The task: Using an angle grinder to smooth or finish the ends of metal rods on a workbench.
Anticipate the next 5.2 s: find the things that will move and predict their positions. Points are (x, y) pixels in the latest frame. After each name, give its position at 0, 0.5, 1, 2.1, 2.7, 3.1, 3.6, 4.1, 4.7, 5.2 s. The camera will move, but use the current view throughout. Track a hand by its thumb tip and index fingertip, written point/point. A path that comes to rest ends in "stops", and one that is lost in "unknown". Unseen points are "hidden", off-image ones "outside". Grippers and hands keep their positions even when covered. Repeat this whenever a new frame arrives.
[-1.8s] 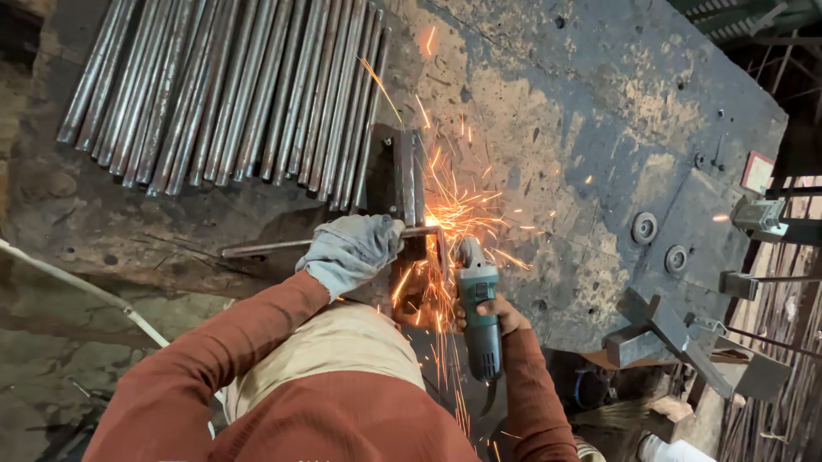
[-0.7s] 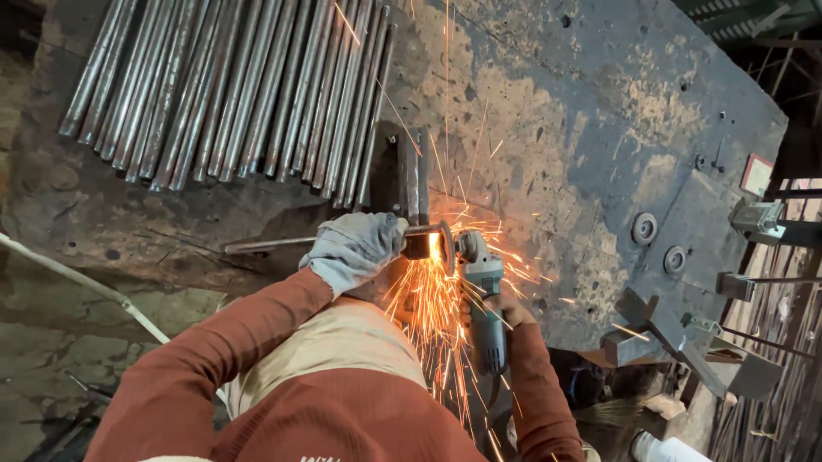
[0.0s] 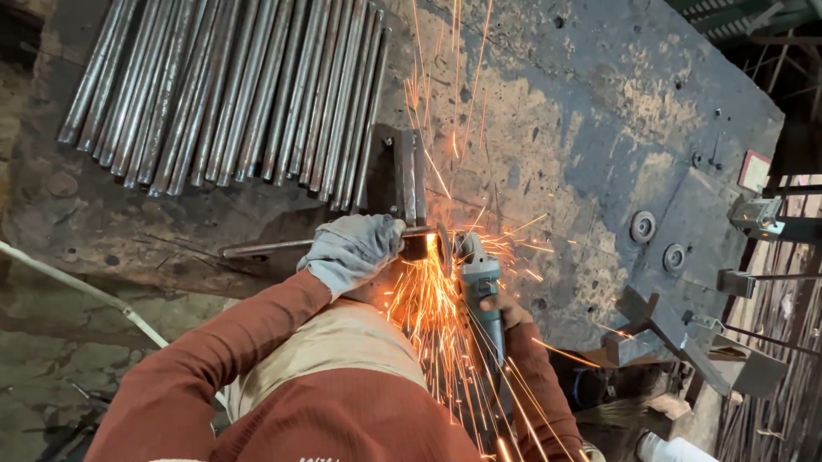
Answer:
green angle grinder: (482, 293) (481, 290) (482, 297) (469, 321) (446, 306) (449, 296) stops
steel rod: (329, 241) (329, 241) (331, 240) (329, 230) (318, 221) stops
left hand: (398, 242)/(389, 241) (399, 241)/(392, 240) (398, 243)/(390, 242) (403, 228)/(380, 234) (389, 231)/(373, 227) (391, 235)/(375, 228) (396, 235)/(379, 232) stops
right hand: (485, 305)/(467, 283) (484, 301)/(461, 290) (486, 309)/(464, 293) (476, 333)/(453, 313) (450, 317)/(431, 300) (453, 305)/(432, 288) (457, 300)/(437, 281) (460, 307)/(438, 286) stops

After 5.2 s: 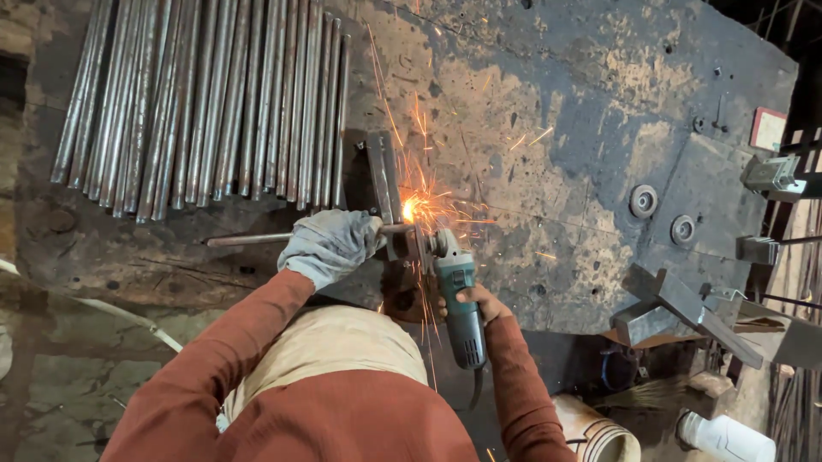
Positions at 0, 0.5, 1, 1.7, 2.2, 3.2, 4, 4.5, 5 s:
green angle grinder: (457, 290) (457, 290) (449, 309) (440, 302) (436, 301) (436, 297) (437, 294) (437, 288) (435, 286)
steel rod: (310, 235) (308, 236) (310, 226) (307, 233) (304, 228) (305, 223) (304, 224) (305, 218) (301, 224)
left hand: (379, 237)/(370, 241) (382, 237)/(368, 239) (381, 228)/(365, 226) (375, 241)/(372, 228) (377, 228)/(359, 231) (372, 221)/(358, 228) (370, 227)/(362, 223) (359, 216)/(349, 215) (373, 229)/(359, 212)
right hand: (462, 297)/(443, 285) (461, 297)/(443, 284) (449, 320)/(434, 302) (432, 319)/(430, 292) (426, 318)/(423, 294) (423, 314)/(423, 292) (426, 309)/(427, 284) (429, 304)/(430, 275) (426, 303)/(427, 274)

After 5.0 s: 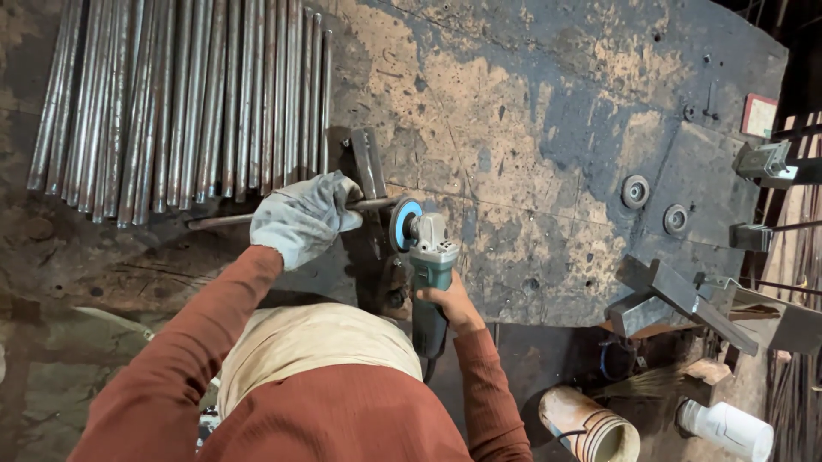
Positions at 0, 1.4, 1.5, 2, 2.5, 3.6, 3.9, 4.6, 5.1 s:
green angle grinder: (432, 277) (435, 283) (436, 285) (434, 282) (432, 281) (456, 282) (456, 283) (467, 290) (455, 291)
steel rod: (293, 214) (304, 219) (305, 220) (299, 225) (299, 217) (305, 225) (295, 234) (280, 195) (279, 184)
left hand: (365, 217)/(351, 201) (354, 213)/(353, 207) (368, 219)/(352, 205) (363, 224)/(355, 215) (358, 206)/(346, 215) (342, 235)/(334, 210) (340, 242)/(329, 213) (329, 205)/(298, 161) (316, 194)/(313, 148)
right hand: (423, 294)/(423, 266) (421, 296)/(436, 278) (422, 299)/(433, 276) (415, 299)/(419, 278) (414, 299)/(420, 279) (438, 297)/(441, 279) (439, 299)/(439, 281) (449, 303)/(451, 289) (439, 308)/(443, 295)

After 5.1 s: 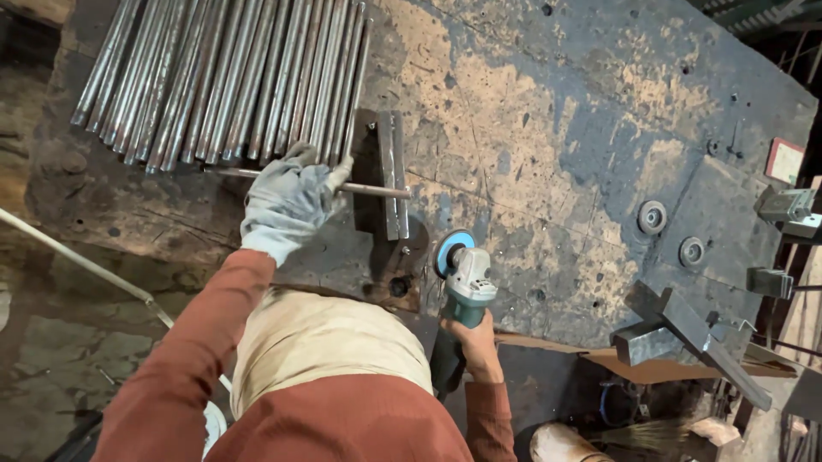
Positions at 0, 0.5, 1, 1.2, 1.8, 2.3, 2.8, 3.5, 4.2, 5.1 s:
green angle grinder: (464, 308) (440, 309) (434, 302) (431, 302) (432, 297) (436, 299) (439, 298) (433, 297) (434, 294) (440, 299)
steel rod: (310, 182) (305, 218) (303, 225) (302, 228) (307, 233) (305, 235) (307, 235) (309, 240) stops
left hand: (343, 196)/(347, 151) (352, 214)/(331, 220) (372, 218)/(339, 231) (373, 216)/(339, 233) (352, 225)/(380, 195) (357, 225)/(354, 219) (369, 218)/(348, 231) (357, 232)/(369, 210) (362, 225)/(360, 214) (347, 225)/(365, 202)
right hand: (446, 323)/(451, 310) (422, 325)/(433, 306) (414, 317)/(418, 302) (412, 317)/(421, 300) (409, 309)/(424, 288) (417, 315)/(422, 300) (420, 313)/(429, 298) (415, 313)/(423, 293) (414, 309)/(421, 293) (422, 312)/(431, 295)

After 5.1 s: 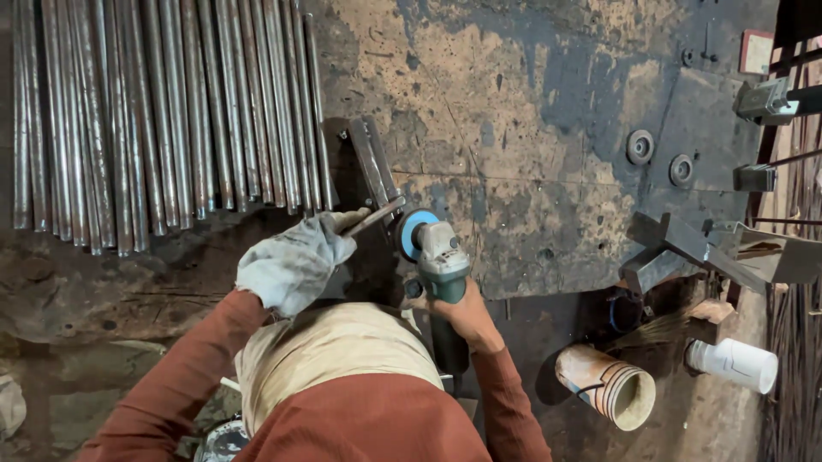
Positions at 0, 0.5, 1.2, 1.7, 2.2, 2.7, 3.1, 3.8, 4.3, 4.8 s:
left hand: (336, 239)/(348, 211) (343, 243)/(363, 211) (340, 243)/(360, 211) (357, 238)/(348, 233) (340, 240)/(359, 209) (346, 239)/(363, 215) (344, 243)/(362, 209) (345, 244)/(356, 210) (353, 241)/(350, 227) (338, 245)/(356, 210)
right hand: (431, 302)/(435, 282) (426, 315)/(429, 299) (423, 310)/(428, 294) (427, 306)/(428, 289) (425, 306)/(435, 284) (427, 312)/(435, 292) (422, 307)/(426, 286) (423, 307)/(425, 290) (425, 308)/(427, 287) (427, 310)/(430, 293)

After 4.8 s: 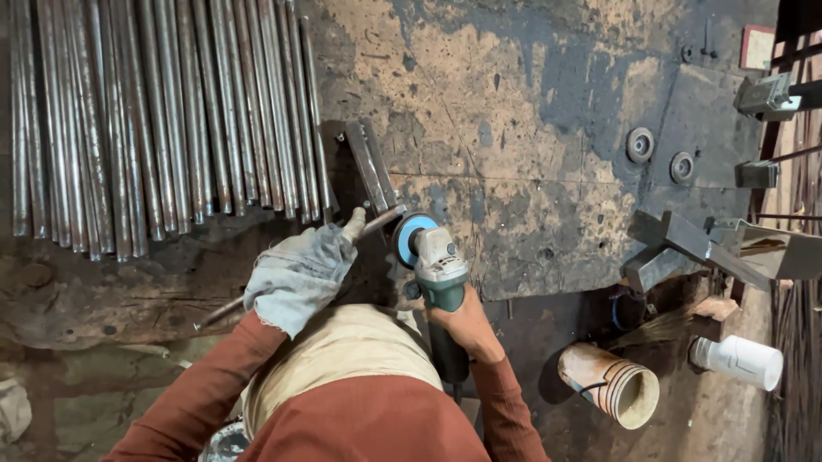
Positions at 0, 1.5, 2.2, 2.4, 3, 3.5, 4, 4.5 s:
left hand: (338, 249)/(354, 215) (345, 259)/(354, 233) (352, 250)/(359, 223) (354, 246)/(361, 221) (349, 251)/(358, 220) (348, 249)/(356, 226) (356, 250)/(367, 216) (362, 241)/(356, 243)

